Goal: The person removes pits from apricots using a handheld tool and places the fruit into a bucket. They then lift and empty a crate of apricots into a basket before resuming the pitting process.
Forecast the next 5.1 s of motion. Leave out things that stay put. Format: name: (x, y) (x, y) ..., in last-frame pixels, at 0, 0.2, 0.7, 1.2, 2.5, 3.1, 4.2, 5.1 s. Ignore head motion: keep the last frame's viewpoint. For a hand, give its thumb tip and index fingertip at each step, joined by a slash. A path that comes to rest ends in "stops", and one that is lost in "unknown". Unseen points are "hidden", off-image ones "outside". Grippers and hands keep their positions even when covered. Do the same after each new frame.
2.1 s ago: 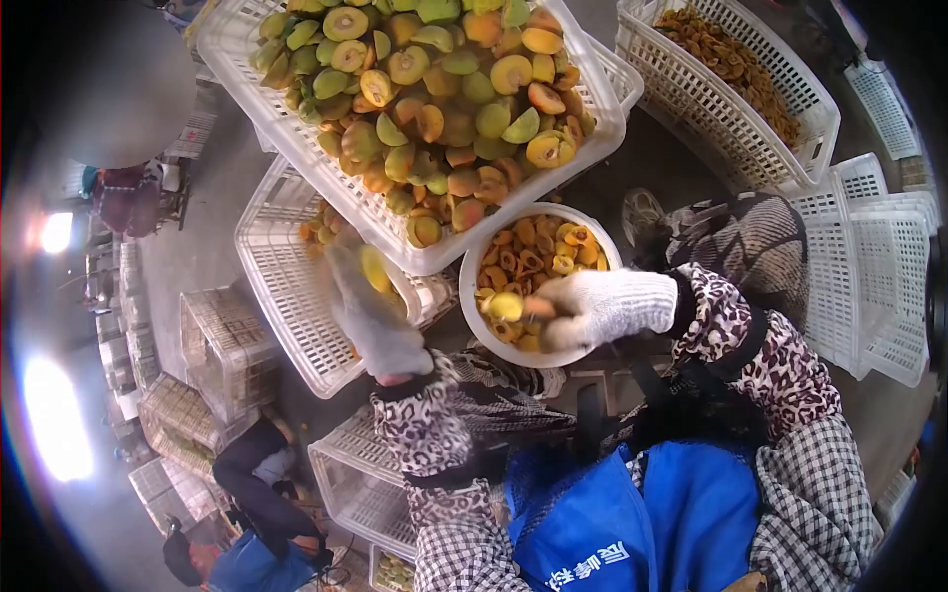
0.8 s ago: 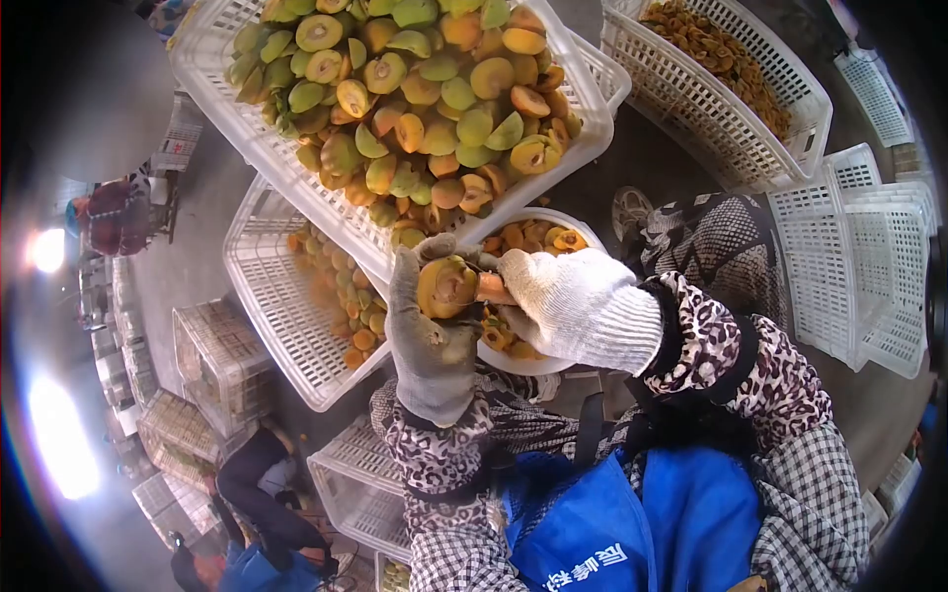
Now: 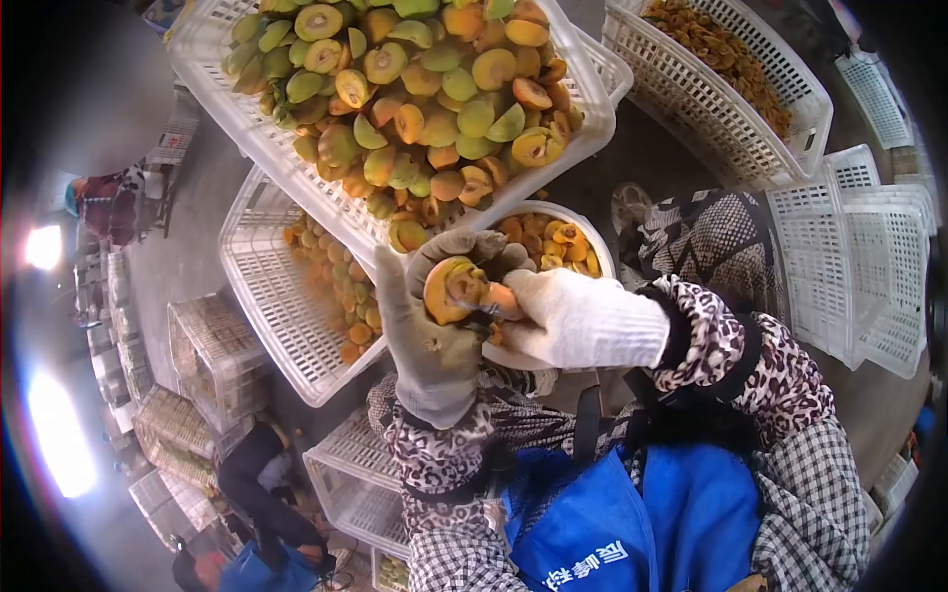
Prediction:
pitting tool with wooden handle: (496, 300) (488, 316) (490, 314) (500, 315) (501, 294) (476, 274) (527, 292) (485, 274)
yellow apricot half: (453, 290) (458, 294) (461, 293) (472, 286) hidden hidden hidden hidden
orange-yellow apricot half: hidden hidden hidden hidden (373, 220) (435, 268) hidden hidden
green apricot half: hidden hidden hidden hidden hidden hidden (381, 217) (423, 254)
left hand: (405, 257)/(475, 241) (408, 249)/(477, 252) (404, 255)/(465, 256) (437, 236)/(474, 254) (367, 220)/(363, 197) (457, 253)/(421, 223) (307, 268)/(309, 263) (366, 271)/(394, 206)
right hand: (507, 336)/(515, 320) (505, 345)/(508, 338) (507, 356)/(512, 361) (519, 354)/(524, 358) (520, 329)/(508, 300) (504, 299)/(511, 273) (542, 317)/(544, 292) (507, 311)/(516, 271)

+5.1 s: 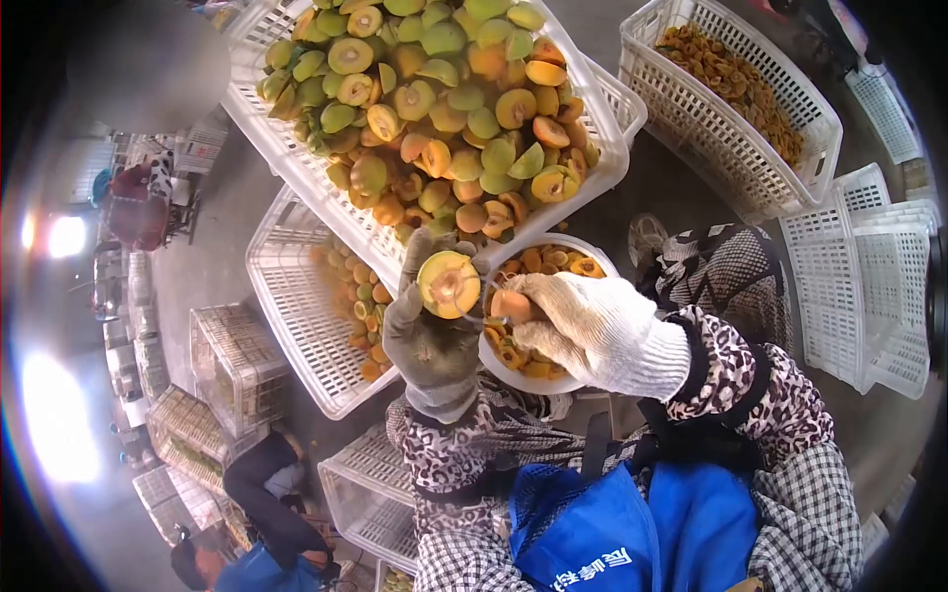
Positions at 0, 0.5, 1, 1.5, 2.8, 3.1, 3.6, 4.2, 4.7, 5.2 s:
pitting tool with wooden handle: (504, 305) (506, 304) (518, 305) (510, 318) (536, 326) (530, 322) (517, 314) (508, 311) (506, 328) (514, 328)
green apricot half: (449, 284) (466, 305) (479, 301) (479, 306) hidden hidden hidden hidden hidden hidden
green apricot half: hidden hidden hidden hidden hidden hidden (475, 286) (469, 315) (476, 314) (490, 314)
left hand: (397, 298)/(423, 240) (464, 292)/(442, 263) (456, 273)/(483, 261) (460, 272)/(493, 264) (350, 278)/(341, 273) (445, 232)/(436, 207) (428, 295)/(447, 253) (452, 301)/(436, 254) (423, 276)/(480, 275) (455, 274)/(512, 281)
right hand: (521, 338)/(530, 303) (526, 329)/(534, 302) (523, 326)/(539, 308) (521, 338)/(530, 327) (543, 350)/(559, 325) (610, 309)/(608, 291) (519, 339)/(541, 315) (524, 327)/(533, 297) (524, 362)/(524, 356) (520, 364)/(534, 344)

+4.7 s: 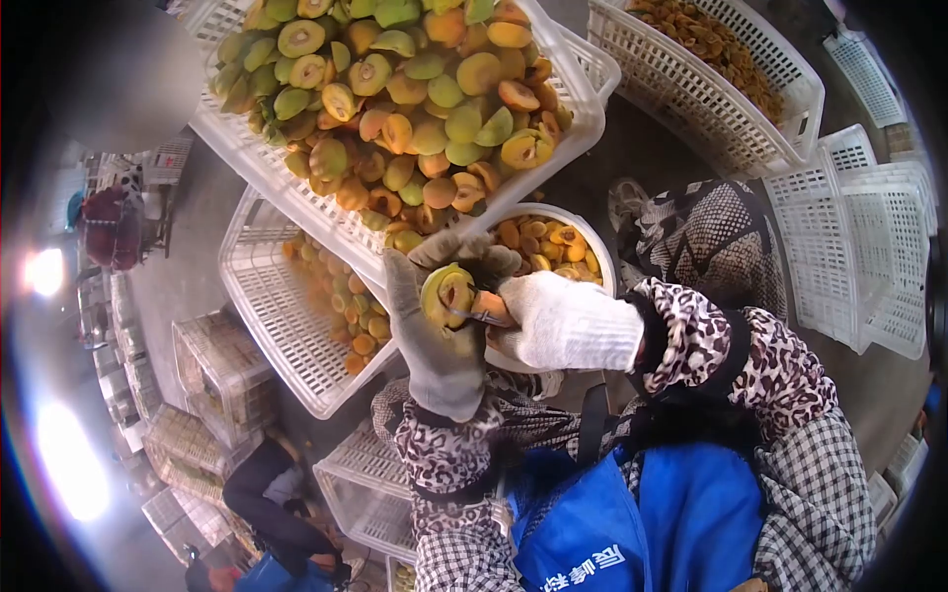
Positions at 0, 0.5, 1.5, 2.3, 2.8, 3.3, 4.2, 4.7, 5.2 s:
pitting tool with wooden handle: (484, 308) (493, 307) (505, 310) (500, 271) (464, 302) (450, 315) (543, 241) (580, 216) (526, 279)
orange apricot half: hidden hidden hidden (448, 242) (430, 293) (426, 305) hidden hidden hidden
left hand: (385, 260)/(449, 252) (421, 253)/(485, 256) (300, 282)/(319, 270) (470, 226)/(451, 197) (369, 261)/(436, 256) (365, 277)/(432, 269) (453, 251)/(463, 259) (533, 310)/(520, 301) (560, 316)/(542, 298)
right hand: (507, 345)/(507, 337) (503, 347)/(516, 323) (516, 330)/(526, 310) (524, 306)/(532, 283) (480, 335)/(490, 307) (465, 328)/(483, 358) (559, 251)/(560, 277) (582, 252)/(577, 254) (539, 325)/(525, 288)

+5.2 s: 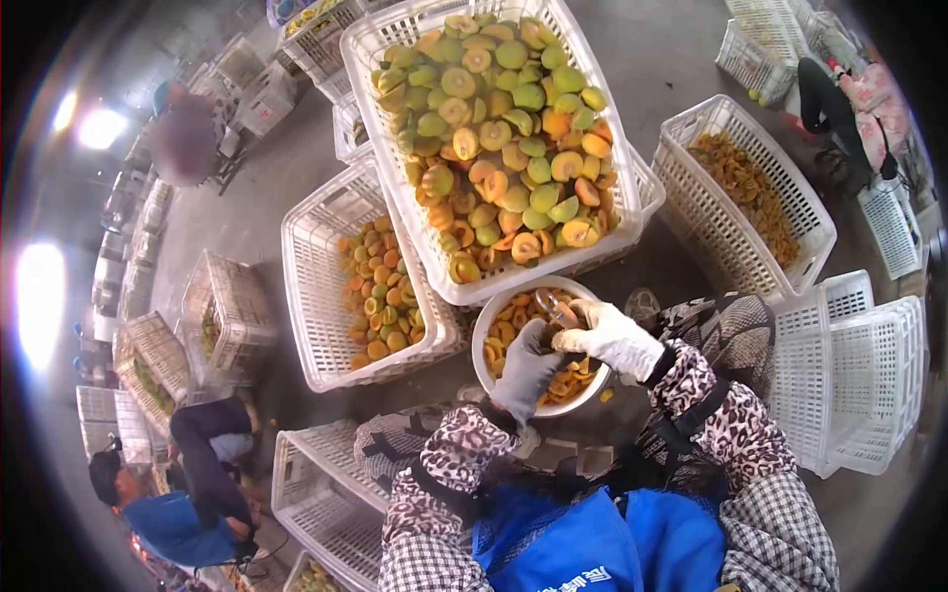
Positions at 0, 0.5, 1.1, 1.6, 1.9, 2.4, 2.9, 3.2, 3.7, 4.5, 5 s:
pitting tool with wooden handle: (561, 312) (626, 261) (619, 249) (548, 291) (529, 302) (534, 305) (539, 316) (532, 330) (525, 334) (579, 338) (559, 314)
large yellow apricot half: hidden hidden (539, 235) (527, 265) (510, 281) (511, 291) (522, 295) (526, 298) (518, 308) hidden hidden
left hand: (576, 347)/(567, 332) (402, 289)/(377, 274) (544, 230)/(532, 214) (496, 255)/(520, 243) (512, 273)/(509, 253) (520, 273)/(521, 265) (502, 268)/(525, 274) (517, 271)/(535, 278) (526, 297)/(534, 291) (501, 273)/(487, 255) (497, 273)/(486, 250)
right hand: (561, 345)/(556, 323) (616, 268)/(610, 264) (613, 265)/(609, 271) (546, 312)/(561, 300) (538, 310)/(549, 298) (537, 322)/(557, 313) (537, 341)/(540, 355) (532, 351)/(546, 345) (526, 367)/(530, 377) (587, 347)/(591, 340) (565, 328)/(574, 331)

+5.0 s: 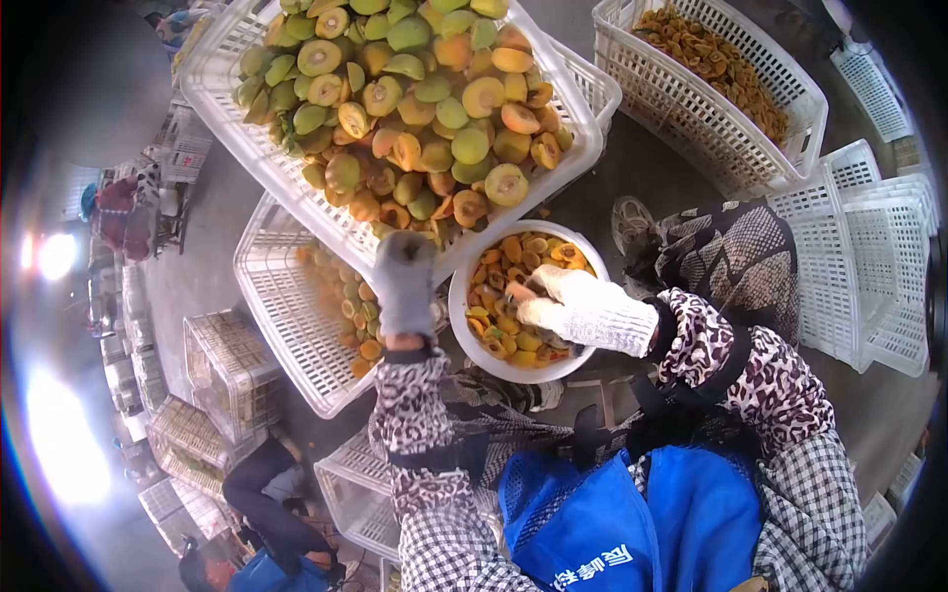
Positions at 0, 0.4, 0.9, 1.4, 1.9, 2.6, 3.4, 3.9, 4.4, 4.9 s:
pitting tool with wooden handle: (517, 295) (480, 298) (478, 301) (477, 318) (483, 328) (546, 303) (490, 312) (479, 311) (481, 327) (479, 338)
small green apricot half: hidden (451, 277) (443, 294) (444, 302) (458, 307) hidden hidden hidden hidden hidden
yellow-green apricot half: hidden (406, 254) (406, 254) (406, 254) (406, 254) (406, 254) (448, 282) (446, 303) (452, 307) (455, 319)
left hand: (440, 253)/(420, 231) (415, 269)/(442, 243) (440, 273)/(434, 251) (413, 262)/(440, 261) (422, 262)/(459, 284) (353, 276)/(329, 274) (386, 261)/(437, 245) (418, 273)/(438, 259) (399, 272)/(451, 270) (403, 280)/(454, 301)
right hand: (527, 315)/(543, 306) (498, 324)/(511, 292) (494, 331)/(511, 302) (488, 344)/(499, 348) (497, 353)/(509, 342) (548, 323)/(557, 302) (501, 338)/(522, 317) (497, 318)/(513, 309) (489, 340)/(485, 321) (502, 381)/(503, 375)

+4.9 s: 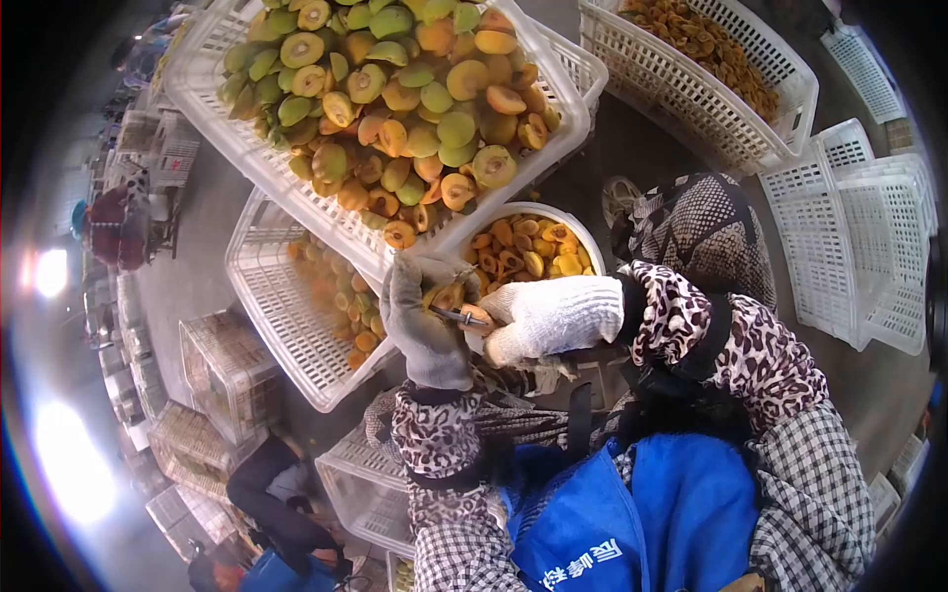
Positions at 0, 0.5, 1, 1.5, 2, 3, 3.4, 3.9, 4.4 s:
pitting tool with wooden handle: (471, 318) (476, 336) (502, 281) (536, 207) (457, 290) (473, 288) (478, 314) (456, 333) (524, 284)
yellow-green apricot half: (446, 299) (414, 312) hidden hidden hidden hidden hidden hidden hidden
yellow-green apricot half: hidden hidden hidden (493, 231) (398, 287) (402, 303) hidden hidden hidden
left hand: (391, 262)/(444, 282) (367, 268)/(402, 276) (485, 158)/(470, 145) (492, 230)/(500, 197) (374, 281)/(384, 244) (363, 267)/(403, 268) (407, 253)/(430, 262) (417, 261)/(435, 266) (248, 327)/(233, 319)
right hand: (496, 361)/(497, 355) (500, 363)/(488, 352) (593, 276)/(606, 254) (525, 236)/(509, 235) (469, 313)/(485, 287) (491, 324)/(465, 281) (486, 360)/(455, 318) (475, 367)/(471, 356) (534, 305)/(538, 302)

